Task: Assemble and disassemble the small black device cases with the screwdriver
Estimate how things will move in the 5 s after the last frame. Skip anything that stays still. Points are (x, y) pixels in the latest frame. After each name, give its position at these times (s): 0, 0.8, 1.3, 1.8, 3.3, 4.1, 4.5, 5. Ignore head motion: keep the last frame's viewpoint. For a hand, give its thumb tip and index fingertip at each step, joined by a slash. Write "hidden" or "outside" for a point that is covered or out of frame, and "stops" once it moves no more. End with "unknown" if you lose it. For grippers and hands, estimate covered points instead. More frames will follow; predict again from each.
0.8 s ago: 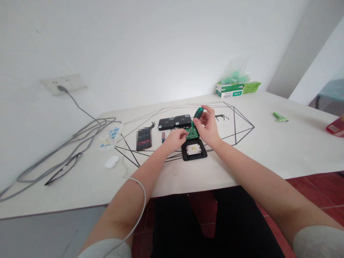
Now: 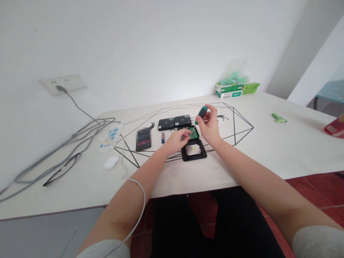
green and black screwdriver: (199, 118) (194, 127) (195, 126) stops
left hand: (189, 138)/(191, 135) (194, 144)/(194, 144) (194, 144)/(195, 144) (196, 145)/(198, 144) (196, 146)/(197, 147) (197, 144)/(199, 145) (197, 145)/(199, 145) (197, 145)/(198, 147)
right hand: (197, 117)/(205, 107) (190, 125)/(191, 115) (194, 122)/(193, 112) (195, 124)/(192, 115) (191, 125)/(192, 120) (192, 123)/(192, 117) stops

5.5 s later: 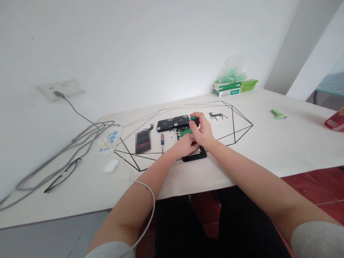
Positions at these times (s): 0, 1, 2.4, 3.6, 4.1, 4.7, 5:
left hand: (197, 145)/(200, 146) (196, 144)/(199, 147) (197, 142)/(200, 144) (194, 144)/(197, 146) (196, 144)/(197, 148) (193, 140)/(192, 145) (175, 134)/(175, 134)

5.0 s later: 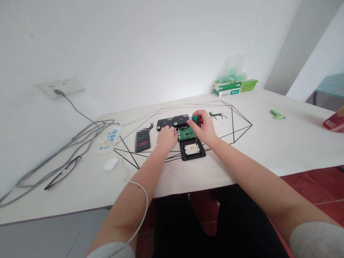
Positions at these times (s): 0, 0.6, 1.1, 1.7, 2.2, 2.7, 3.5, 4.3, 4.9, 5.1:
left hand: (175, 133)/(175, 133) (172, 135)/(171, 136) (172, 132)/(172, 133) (177, 131)/(177, 133) (178, 136)/(180, 135) (180, 135)/(183, 135) (179, 133)/(183, 133) (173, 131)/(177, 130) (166, 131)/(170, 129) (163, 133)/(168, 129)

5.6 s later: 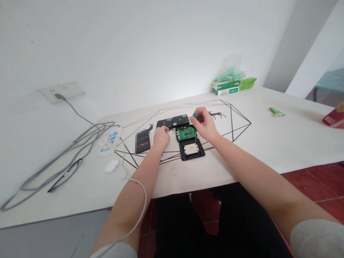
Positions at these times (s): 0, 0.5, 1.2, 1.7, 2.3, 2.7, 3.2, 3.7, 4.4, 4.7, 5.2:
green and black screwdriver: (196, 124) (194, 124) (194, 124) (195, 123) (193, 122) (193, 120) (194, 120) (192, 127) (195, 128) (197, 129) (196, 132)
left hand: (165, 133)/(169, 129) (169, 133)/(172, 131) (170, 134)/(173, 132) (170, 134)/(174, 133) (171, 133)/(174, 133) (180, 135)/(181, 135) (182, 135)/(183, 137) (198, 150)/(198, 151) (198, 150)/(200, 152) (199, 152)/(200, 153) (200, 151)/(200, 153)
right hand: (191, 118)/(195, 116) (191, 118)/(193, 116) (187, 121)/(192, 114) (189, 119)/(192, 115) (187, 121)/(190, 117) (193, 113)/(197, 112) (195, 113)/(197, 111) (188, 125)/(187, 117) (193, 129)/(192, 119) (192, 129)/(196, 120) (195, 119)/(197, 118)

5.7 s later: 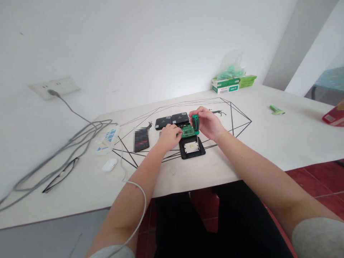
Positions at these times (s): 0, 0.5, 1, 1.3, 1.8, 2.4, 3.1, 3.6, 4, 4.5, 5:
left hand: (181, 133)/(183, 135) (178, 134)/(179, 132) (180, 135)/(180, 136) (180, 135)/(179, 137) (170, 132)/(172, 128) (174, 134)/(176, 133) (175, 134)/(176, 135) stops
right hand: (197, 113)/(199, 115) (194, 117)/(200, 114) (195, 115)/(195, 114) (191, 119)/(196, 115) (194, 117)/(194, 114) (194, 117)/(197, 116) (198, 114)/(199, 114) (196, 118)/(196, 117) (193, 122)/(197, 117) (197, 121)/(196, 117) (193, 127)/(196, 120)

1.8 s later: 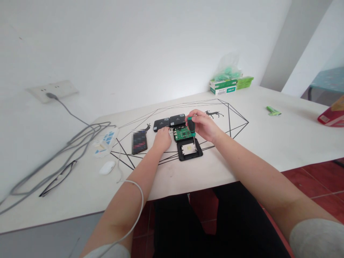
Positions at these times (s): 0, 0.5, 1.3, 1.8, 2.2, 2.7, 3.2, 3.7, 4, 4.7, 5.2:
left hand: (168, 134)/(171, 130) (172, 135)/(174, 135) (173, 136)/(174, 137) (172, 136)/(174, 139) (173, 135)/(173, 138) (173, 136)/(174, 137) (173, 136)/(173, 138) (173, 136)/(173, 138) (173, 136)/(173, 138) (173, 137)/(174, 137) (176, 142)/(175, 133)
right hand: (190, 119)/(191, 116) (191, 119)/(194, 118) (194, 116)/(196, 116) (192, 120)/(193, 119) (189, 124)/(193, 119) (193, 123)/(193, 119) (189, 129)/(193, 122) (192, 122)/(190, 121) (191, 123)/(189, 121) (188, 123)/(189, 119) (191, 120)/(189, 119)

